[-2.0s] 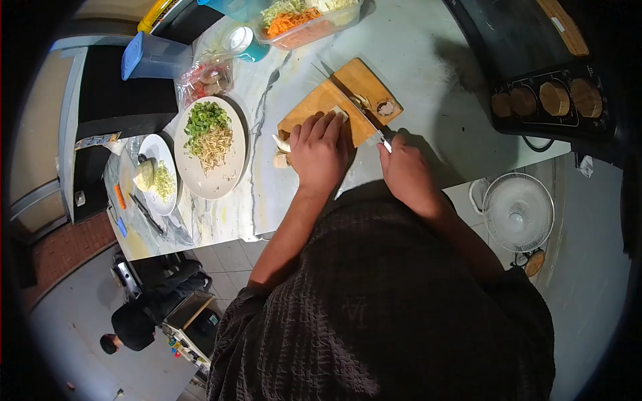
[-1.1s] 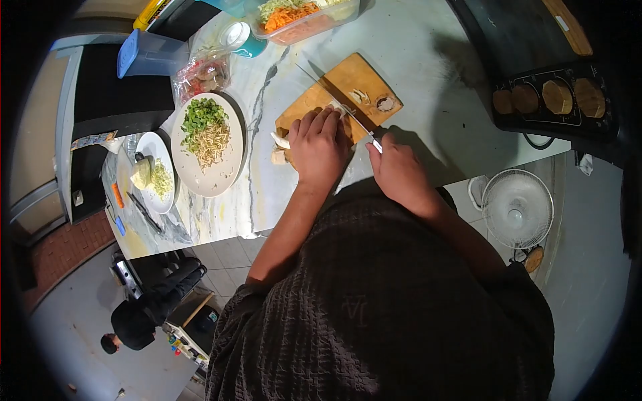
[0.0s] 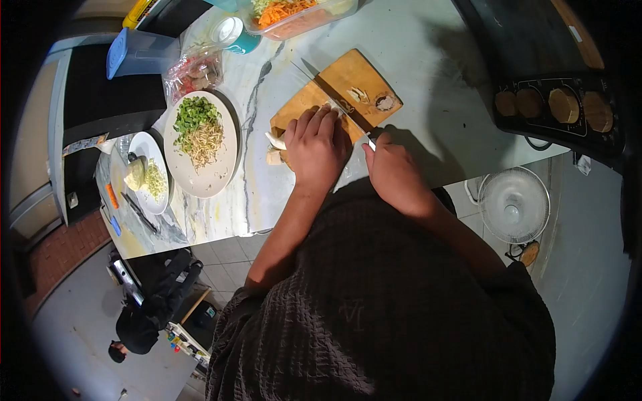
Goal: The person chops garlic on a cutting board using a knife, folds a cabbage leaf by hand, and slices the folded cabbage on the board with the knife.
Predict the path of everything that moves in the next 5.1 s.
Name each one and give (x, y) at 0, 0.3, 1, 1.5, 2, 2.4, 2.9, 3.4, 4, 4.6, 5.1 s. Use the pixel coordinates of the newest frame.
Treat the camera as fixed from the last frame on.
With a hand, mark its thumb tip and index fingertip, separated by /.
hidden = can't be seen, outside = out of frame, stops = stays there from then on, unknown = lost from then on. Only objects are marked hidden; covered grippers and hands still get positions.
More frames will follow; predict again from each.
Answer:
kitchen knife: (345, 112) (344, 110) (359, 110) (351, 115) (347, 115) (346, 115) (344, 115) (344, 115) (344, 112) (355, 114) (347, 118)
right hand: (364, 147)/(380, 152) (364, 144)/(379, 148) (377, 144)/(392, 147) (369, 148)/(384, 152) (366, 149)/(381, 151) (363, 150)/(380, 152) (363, 148)/(380, 151) (363, 147)/(379, 149) (363, 145)/(380, 147) (373, 145)/(389, 148) (365, 151)/(381, 153)

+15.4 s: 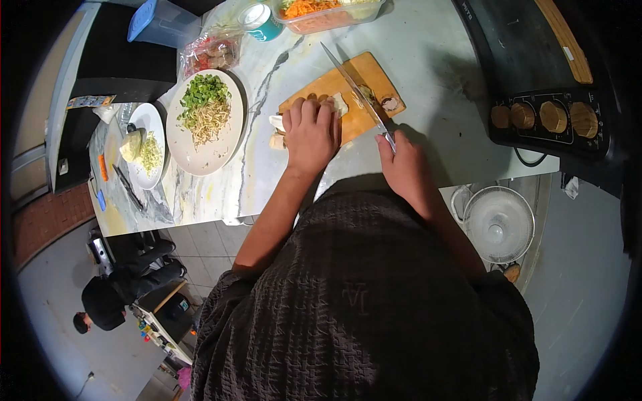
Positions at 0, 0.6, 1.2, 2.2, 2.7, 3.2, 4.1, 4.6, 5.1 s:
kitchen knife: (369, 104) (358, 112) (356, 111) (360, 106) (357, 106) (359, 106) (360, 106) (358, 107) (354, 110)
right hand: (379, 138)/(391, 148) (369, 142)/(383, 152) (367, 142)/(380, 147) (371, 137)/(385, 145) (369, 137)/(383, 146) (371, 136)/(384, 144) (372, 135)/(385, 143) (370, 138)/(384, 145) (365, 141)/(381, 148)

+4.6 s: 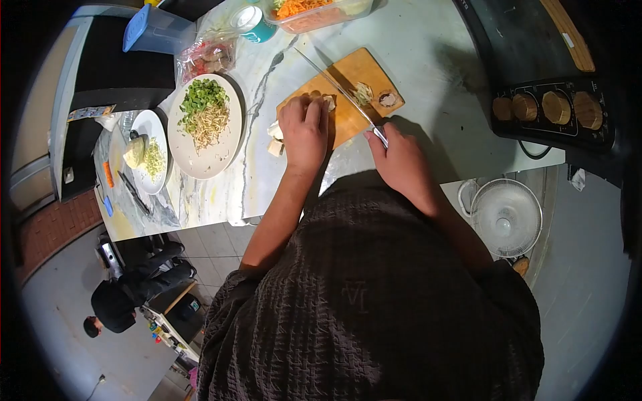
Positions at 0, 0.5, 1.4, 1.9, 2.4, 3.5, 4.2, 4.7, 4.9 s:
kitchen knife: (355, 104) (350, 108) (340, 112) (339, 111) (348, 114) (335, 108) (330, 105) (352, 111) (351, 107)
right hand: (369, 135)/(383, 142) (364, 139)/(380, 145) (355, 145)/(371, 149) (354, 145)/(369, 150) (364, 144)/(379, 147) (353, 143)/(368, 145) (349, 135)/(364, 139) (369, 143)/(385, 147) (368, 139)/(383, 143)

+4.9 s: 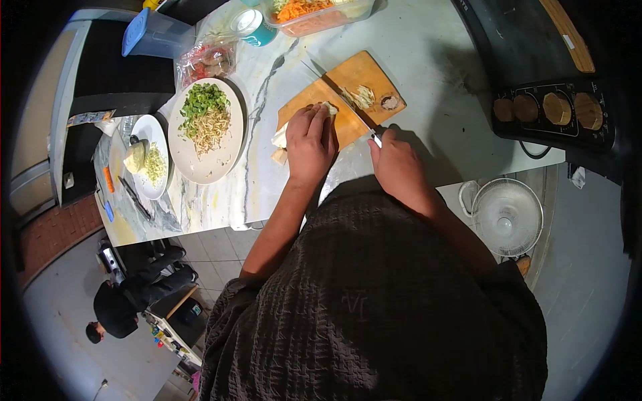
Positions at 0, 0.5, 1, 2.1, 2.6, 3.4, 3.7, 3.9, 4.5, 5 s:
kitchen knife: (353, 110) (342, 112) (338, 113) (334, 110) (350, 115) (356, 104) (356, 104) (356, 104) (347, 105) (345, 106)
right hand: (370, 142)/(386, 146) (362, 143)/(377, 145) (357, 146)/(373, 148) (353, 141)/(368, 144) (369, 147)/(384, 150) (372, 136)/(385, 141) (373, 136)/(386, 140) (372, 136)/(386, 140) (365, 136)/(381, 140) (364, 136)/(379, 139)

